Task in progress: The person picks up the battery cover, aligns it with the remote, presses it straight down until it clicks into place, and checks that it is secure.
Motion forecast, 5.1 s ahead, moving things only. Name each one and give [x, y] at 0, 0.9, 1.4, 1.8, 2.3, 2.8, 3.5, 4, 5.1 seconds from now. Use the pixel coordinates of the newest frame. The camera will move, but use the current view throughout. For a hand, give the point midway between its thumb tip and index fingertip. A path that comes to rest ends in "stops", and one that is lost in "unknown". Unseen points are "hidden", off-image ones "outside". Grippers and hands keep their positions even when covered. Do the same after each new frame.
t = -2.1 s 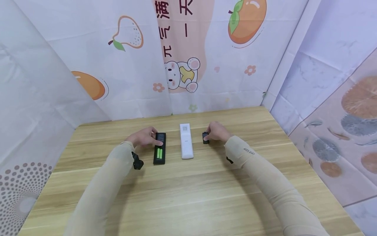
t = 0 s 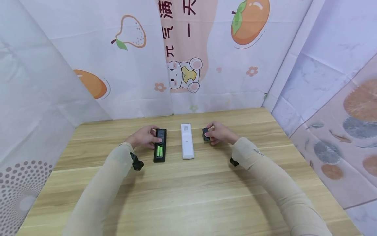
black battery cover: [206, 134] [200, 135] [198, 133] [195, 133] [192, 133] [190, 135] [184, 137] [179, 139] [171, 144]
right hand: [205, 132] [198, 132] [196, 131] [193, 132] [190, 131] [188, 132] [181, 134] [177, 137] [168, 142]

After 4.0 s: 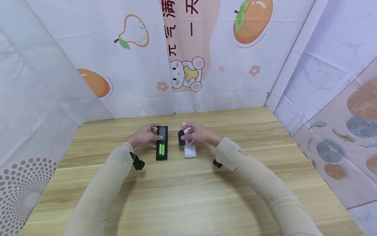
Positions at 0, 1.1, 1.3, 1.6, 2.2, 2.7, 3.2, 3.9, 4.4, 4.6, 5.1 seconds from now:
black battery cover: [181, 138] [173, 143] [171, 144] [170, 144] [165, 148] [163, 148] stops
right hand: [179, 136] [170, 141] [169, 141] [167, 142] [162, 144] stops

